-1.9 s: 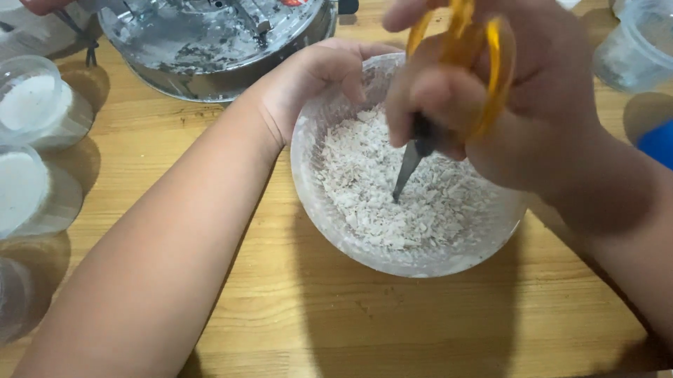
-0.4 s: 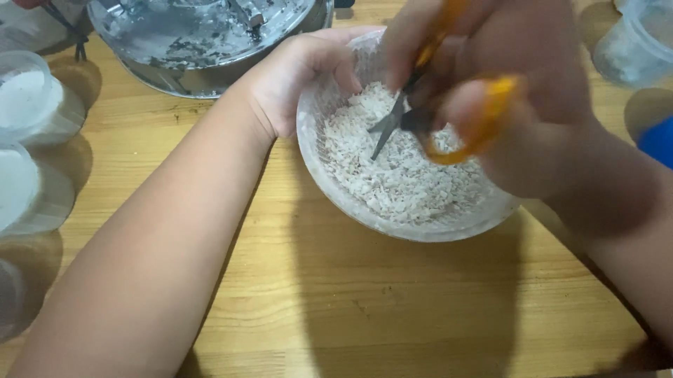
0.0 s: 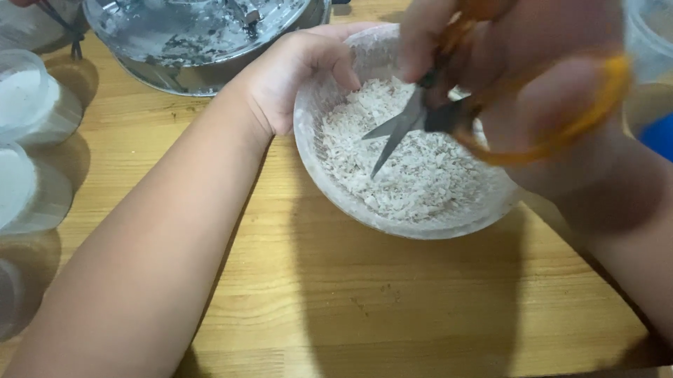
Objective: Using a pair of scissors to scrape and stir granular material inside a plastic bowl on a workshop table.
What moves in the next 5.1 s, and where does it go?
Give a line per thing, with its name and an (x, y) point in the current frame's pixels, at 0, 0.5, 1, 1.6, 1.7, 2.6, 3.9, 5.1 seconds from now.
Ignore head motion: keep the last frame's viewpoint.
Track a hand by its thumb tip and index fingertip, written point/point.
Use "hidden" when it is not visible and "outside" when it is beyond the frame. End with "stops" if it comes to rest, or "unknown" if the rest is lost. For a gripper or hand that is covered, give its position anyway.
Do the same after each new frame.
orange-handled scissors: (444, 103) (425, 118) (424, 106) (461, 95) (431, 109) (403, 105) (404, 109) (424, 83)
left hand: (350, 84)/(413, 37) (352, 81)/(409, 40) (353, 80)/(402, 43) (354, 83)/(410, 40) (352, 82)/(409, 41) (355, 79)/(376, 62) (354, 85)/(404, 58) (350, 82)/(416, 40)
right hand: (576, 82)/(424, 69) (480, 116)/(401, 82) (428, 153)/(403, 51) (459, 111)/(404, 87) (474, 126)/(410, 65) (411, 127)/(364, 73) (439, 128)/(381, 21) (456, 103)/outside

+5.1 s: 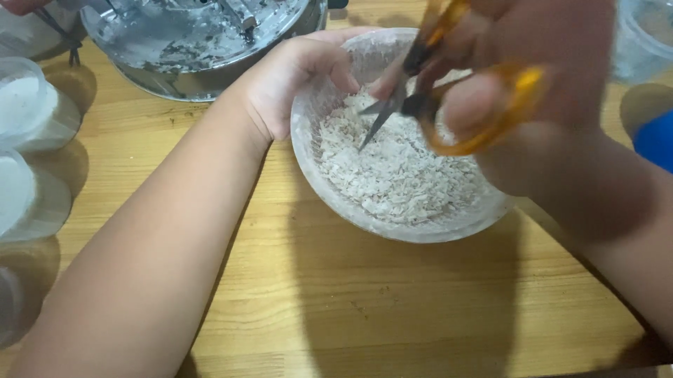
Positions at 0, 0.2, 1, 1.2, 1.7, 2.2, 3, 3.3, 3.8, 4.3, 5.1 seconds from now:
orange-handled scissors: (419, 86) (409, 99) (402, 97) (424, 84) (438, 87) (431, 89) (405, 94) (431, 93) (424, 85) (429, 84) (418, 106)
left hand: (347, 86)/(412, 44) (350, 83)/(373, 64) (349, 82)/(380, 65) (348, 83)/(402, 43) (347, 83)/(402, 44) (347, 83)/(415, 43) (351, 88)/(404, 47) (351, 82)/(389, 44) (350, 81)/(384, 61) (351, 86)/(409, 48) (347, 83)/(394, 41)
right hand: (450, 106)/outside (389, 66)/(360, 26) (401, 110)/(383, 98) (449, 25)/(399, 1) (536, 0)/outside (560, 34)/(408, 5) (406, 51)/(356, 80) (487, 63)/outside (453, 29)/(372, 39) (421, 21)/(449, 85) (436, 141)/(362, 56)

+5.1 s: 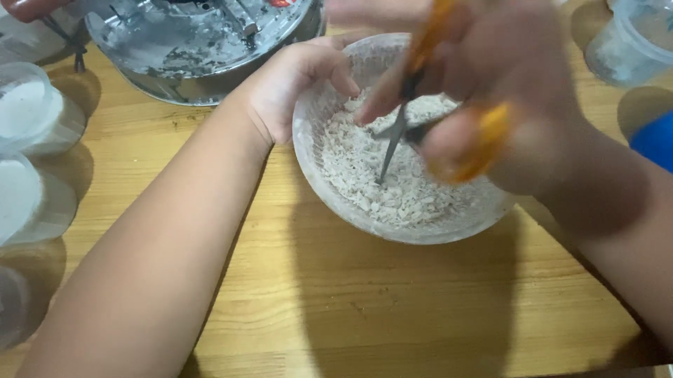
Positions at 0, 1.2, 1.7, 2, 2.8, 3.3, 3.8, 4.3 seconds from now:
orange-handled scissors: (416, 113) (412, 116) (413, 110) (435, 102) (459, 88) (433, 108) (431, 101) (448, 102)
left hand: (347, 87)/(393, 45) (352, 93)/(413, 47) (360, 85)/(407, 58) (354, 93)/(413, 36) (350, 88)/(408, 52) (355, 87)/(403, 78) (356, 90)/(409, 82) (351, 86)/(408, 47)
right hand: (433, 149)/(362, 63) (372, 82)/(328, 72) (384, 87)/(363, 1) (498, 70)/(416, 103) (587, 4)/(509, 101) (470, 57)/(367, 44) (437, 39)/(348, 41) (501, 59)/(470, 66)

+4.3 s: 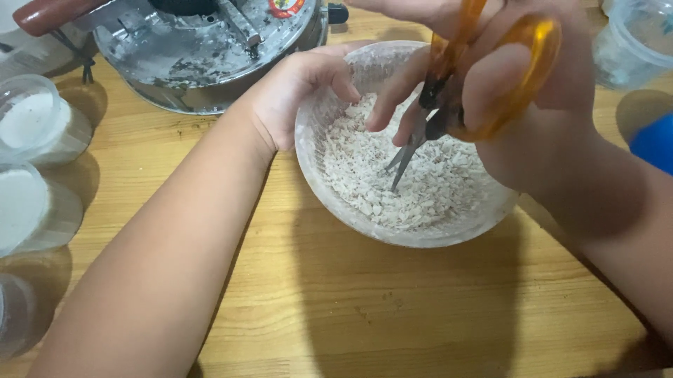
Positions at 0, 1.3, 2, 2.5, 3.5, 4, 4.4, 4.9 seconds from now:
orange-handled scissors: (442, 107) (449, 101) (426, 125) (428, 119) (461, 85) (448, 70) (401, 110) (427, 101)
clear plastic bowl of white flakes: (408, 146) (408, 146) (408, 146) (409, 146) (416, 148) (408, 166) stops
left hand: (349, 94)/(405, 55) (351, 95)/(410, 53) (352, 96)/(399, 102) (365, 83)/(407, 51) (355, 95)/(414, 60) (338, 85)/(374, 66) (351, 84)/(414, 49) (348, 89)/(387, 88)
right hand: (490, 66)/(463, 73) (496, 38)/(425, 0) (419, 105)/(409, 35) (486, 157)/(416, 65) (468, 18)/(502, 78) outside/(467, 4) (359, 154)/outside (469, 104)/(448, 125)

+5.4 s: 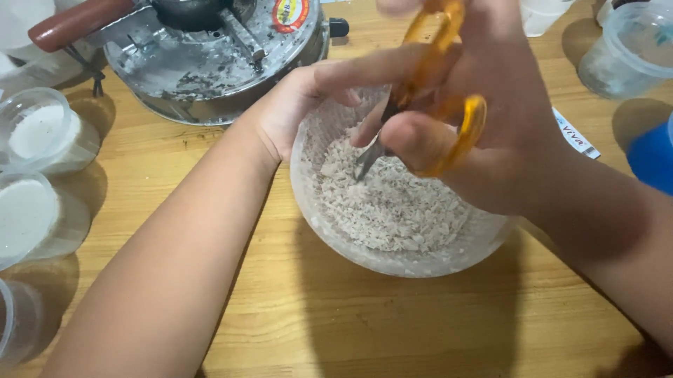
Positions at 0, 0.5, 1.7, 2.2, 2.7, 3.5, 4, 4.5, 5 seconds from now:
orange-handled scissors: (402, 118) (399, 128) (398, 134) (395, 116) (403, 116) (436, 95) (407, 111) (436, 124) (409, 120)
left hand: (362, 97)/(411, 78) (370, 95)/(426, 104) (360, 78)/(398, 75) (353, 95)/(371, 95) (355, 101)/(401, 85) (357, 98)/(401, 78) (356, 98)/(399, 87) (358, 95)/(398, 77) (355, 98)/(401, 81)
right hand: (387, 133)/(409, 17) (436, 117)/(357, 40) (401, 108)/(361, 145) (422, 123)/(373, 95) (389, 80)/(388, 121) (440, 25)/(416, 97) (402, 51)/(394, 117) (425, 117)/(450, 142) (397, 81)/(394, 132)

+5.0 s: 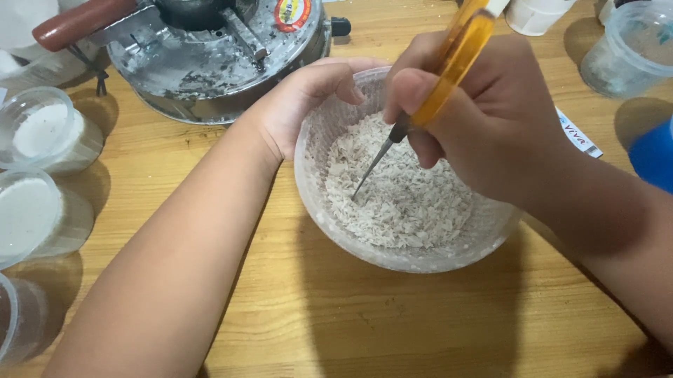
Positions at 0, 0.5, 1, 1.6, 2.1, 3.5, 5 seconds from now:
orange-handled scissors: (410, 118) (412, 123) (416, 121) (429, 112) (411, 123) (413, 123) (423, 108)
left hand: (357, 96)/(402, 80) (364, 77)/(389, 70) (367, 79)/(393, 75) (361, 84)/(392, 71) (362, 81)/(393, 71) (359, 87)/(394, 67) (355, 98)/(404, 76)
right hand: (399, 79)/(396, 130) (397, 84)/(389, 137) (397, 98)/(397, 116) (425, 80)/(408, 102) (396, 74)/(387, 137) (401, 94)/(385, 138) (412, 71)/(401, 114)

